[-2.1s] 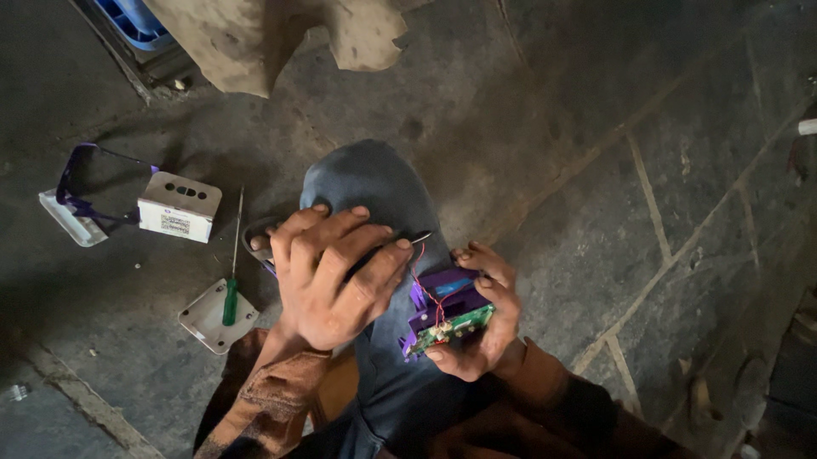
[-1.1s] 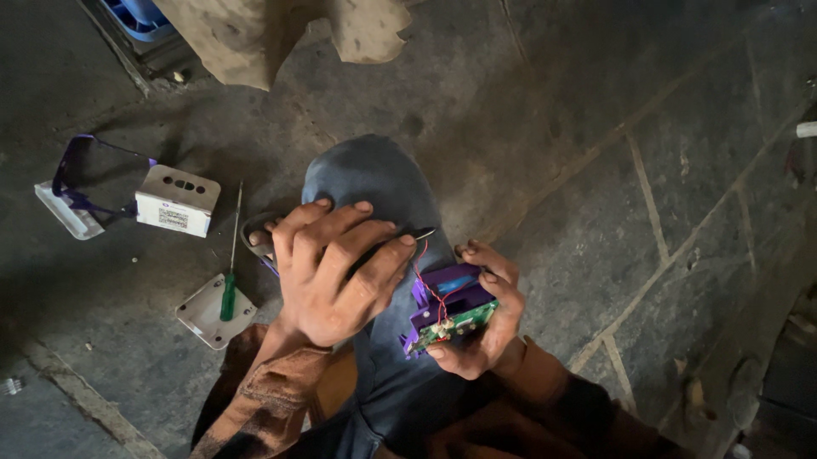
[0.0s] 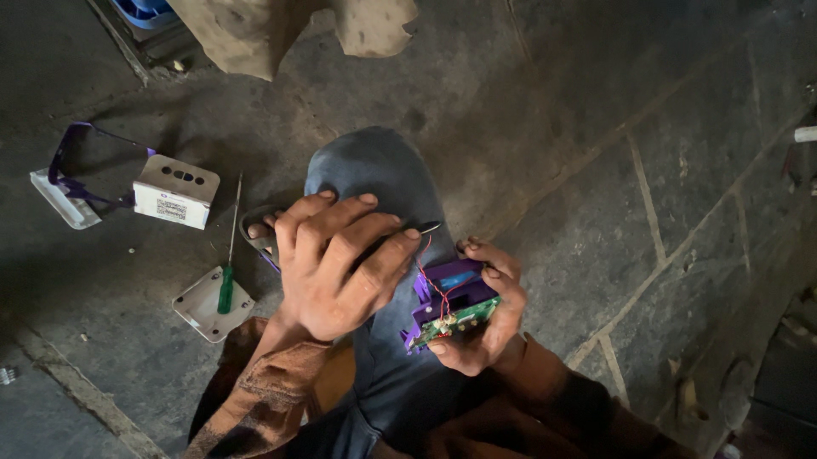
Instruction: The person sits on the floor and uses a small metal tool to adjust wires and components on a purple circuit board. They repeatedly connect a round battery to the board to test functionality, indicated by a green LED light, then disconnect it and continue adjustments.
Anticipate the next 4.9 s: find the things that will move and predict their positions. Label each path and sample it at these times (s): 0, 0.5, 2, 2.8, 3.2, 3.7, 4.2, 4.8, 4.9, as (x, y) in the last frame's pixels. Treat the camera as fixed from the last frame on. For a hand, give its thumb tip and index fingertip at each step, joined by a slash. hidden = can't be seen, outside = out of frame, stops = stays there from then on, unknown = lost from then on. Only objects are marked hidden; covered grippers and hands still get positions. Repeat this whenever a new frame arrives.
left hand: (413, 245)/(413, 235) (411, 243)/(412, 234) (412, 239)/(409, 232) (412, 240)/(408, 233) (412, 243)/(407, 233) (414, 245)/(409, 232) (415, 249)/(410, 232) (398, 255)/(411, 232) (397, 256)/(410, 233)

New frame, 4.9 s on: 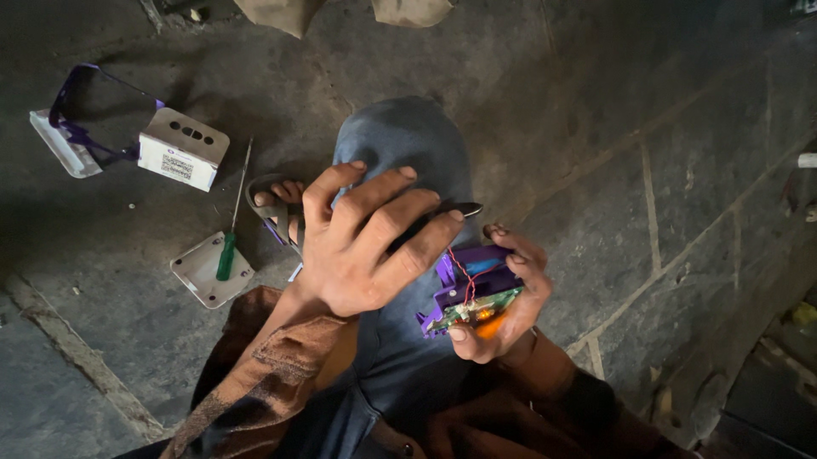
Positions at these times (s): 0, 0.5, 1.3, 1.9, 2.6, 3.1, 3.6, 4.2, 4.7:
left hand: (436, 239)/(456, 216) (437, 237)/(452, 215) (437, 236)/(453, 215) (437, 233)/(454, 214) (425, 233)/(447, 213) (418, 244)/(445, 214) (425, 240)/(443, 219) (430, 234)/(439, 215) (449, 230)/(445, 203)
right hand: (455, 322)/(515, 253) (454, 323)/(514, 251) (455, 322)/(513, 252) (455, 321)/(512, 251) (452, 323)/(508, 249) (452, 324)/(504, 254) (467, 333)/(511, 252) (493, 240)/(494, 207) (472, 216)/(473, 211)

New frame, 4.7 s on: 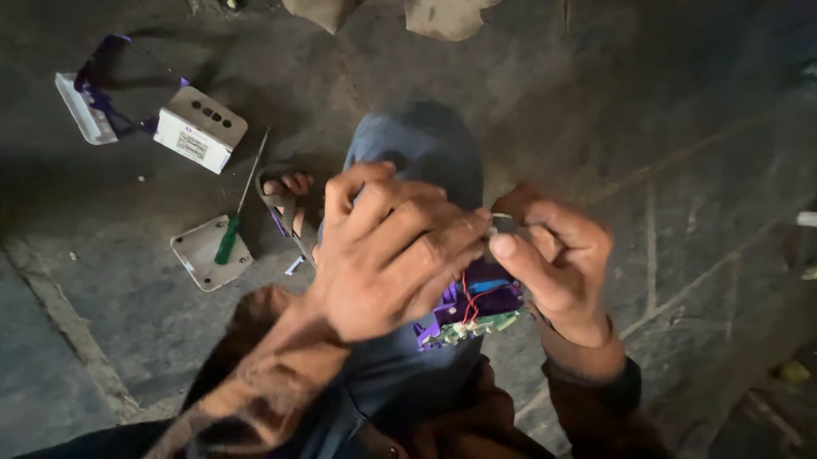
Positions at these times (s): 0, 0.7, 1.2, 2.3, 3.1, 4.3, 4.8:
small round metal speaker disc: (495, 221) (491, 213) (437, 235) (431, 240) (448, 258) (447, 258) (460, 248)
left hand: (475, 246)/(479, 218) (487, 240)/(470, 212) (428, 262)/(405, 227) (428, 268)/(393, 245) (436, 285)/(421, 278) (454, 287)/(420, 279) (445, 267)/(420, 241)
right hand: (497, 236)/(498, 230) (485, 290)/(490, 187) (476, 257)/(498, 156) (483, 258)/(514, 155) (505, 260)/(480, 264) (492, 255)/(507, 210) (492, 256)/(497, 219)

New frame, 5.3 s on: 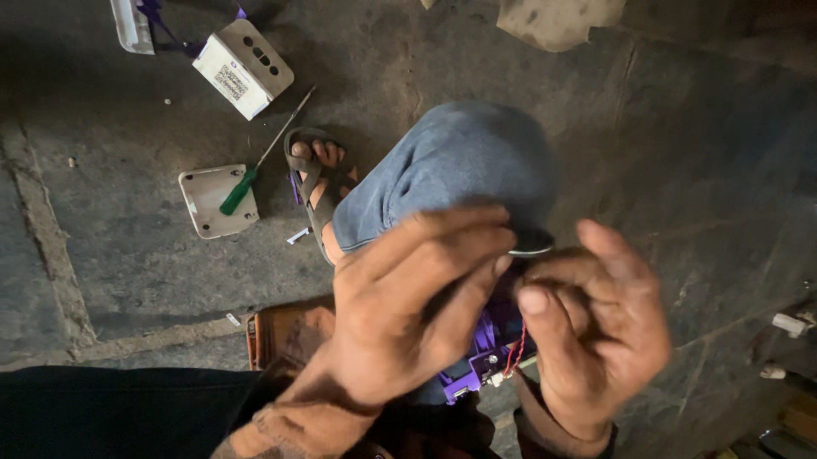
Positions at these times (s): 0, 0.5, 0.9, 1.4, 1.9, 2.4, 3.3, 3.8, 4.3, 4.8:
small round metal speaker disc: (523, 244) (527, 207) (517, 215) (502, 210) (520, 204) (520, 216) (519, 228) (520, 221) (517, 221) (524, 227)
left hand: (501, 258)/(505, 233) (478, 229)/(512, 203) (489, 249)/(494, 209) (486, 246)/(480, 205) (495, 245)/(508, 196) (499, 245)/(517, 204) (526, 276)/(542, 229) (519, 276)/(530, 223) (518, 269)/(522, 220) (511, 274)/(529, 227)
right hand: (536, 287)/(594, 229) (521, 266)/(637, 192) (516, 261)/(638, 186) (495, 260)/(633, 178) (499, 268)/(655, 195) (496, 285)/(648, 200) (515, 256)/(642, 199) (500, 253)/(632, 206) (510, 263)/(636, 187) (532, 267)/(622, 201)

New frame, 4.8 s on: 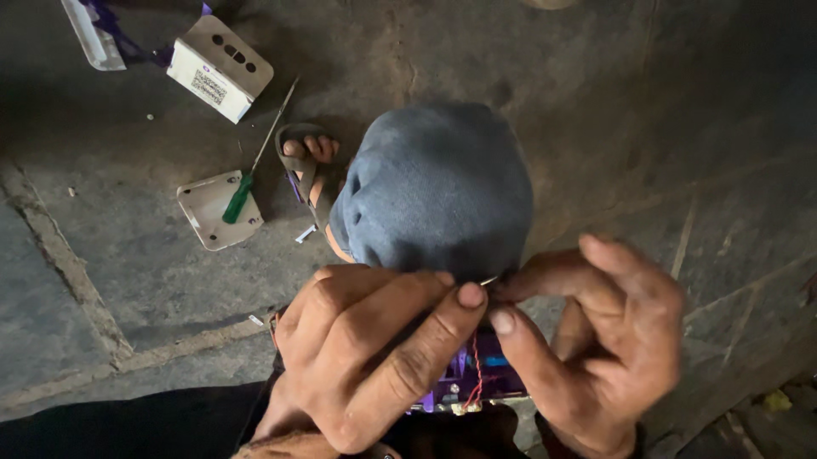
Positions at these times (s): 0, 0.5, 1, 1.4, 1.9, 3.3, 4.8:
small round metal speaker disc: (477, 280) (479, 290) (477, 293) (472, 284) (475, 295) (470, 300) (462, 307)
left hand: (469, 332)/(476, 288) (469, 323)/(483, 297) (469, 337)/(490, 302) (470, 319)/(498, 297) (478, 323)/(504, 317) (474, 324)/(500, 319) (474, 328)/(485, 331)
right hand: (505, 307)/(602, 232) (499, 293)/(668, 198) (482, 307)/(506, 260) (489, 306)/(519, 267) (490, 308)/(513, 264) (491, 309)/(507, 264) (487, 313)/(499, 270)

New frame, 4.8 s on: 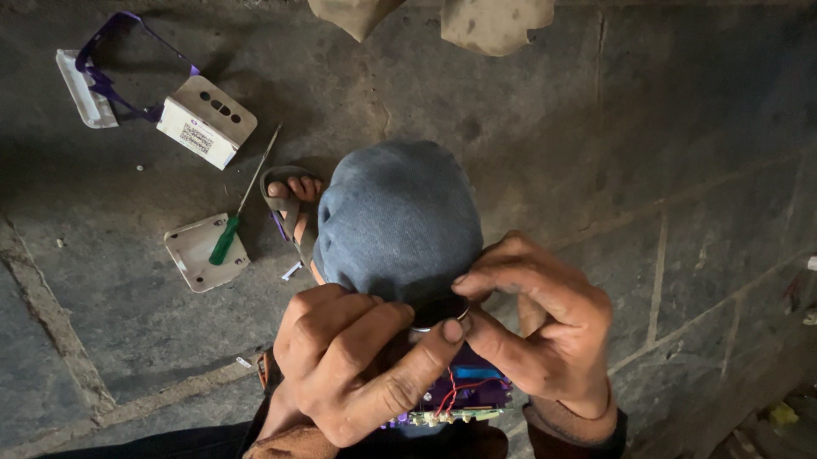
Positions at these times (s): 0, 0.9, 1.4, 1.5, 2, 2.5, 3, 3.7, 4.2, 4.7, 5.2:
purple housing with green circuit board and wires: (462, 391) (462, 391) (462, 391) (462, 391) (462, 391) (466, 377) (463, 378) (465, 377) stops
small round metal speaker disc: (439, 312) (439, 316) (439, 315) (440, 315) (445, 308) (450, 300) stops
left hand: (450, 331)/(457, 331) (450, 330)/(460, 332) (447, 331)/(462, 331) (446, 332)/(462, 332) (435, 319)/(470, 323) (446, 322)/(472, 314) (457, 329)/(470, 315) (444, 319)/(471, 313) (445, 325)/(464, 314) stops
right hand: (462, 317)/(469, 279) (455, 324)/(466, 283) (460, 322)/(471, 281) (468, 322)/(474, 283) (552, 338)/(584, 278) (429, 421)/(514, 385) (425, 425)/(497, 373) (427, 416)/(549, 373) (428, 410)/(568, 380) (432, 405)/(585, 375) (425, 405)/(577, 381)

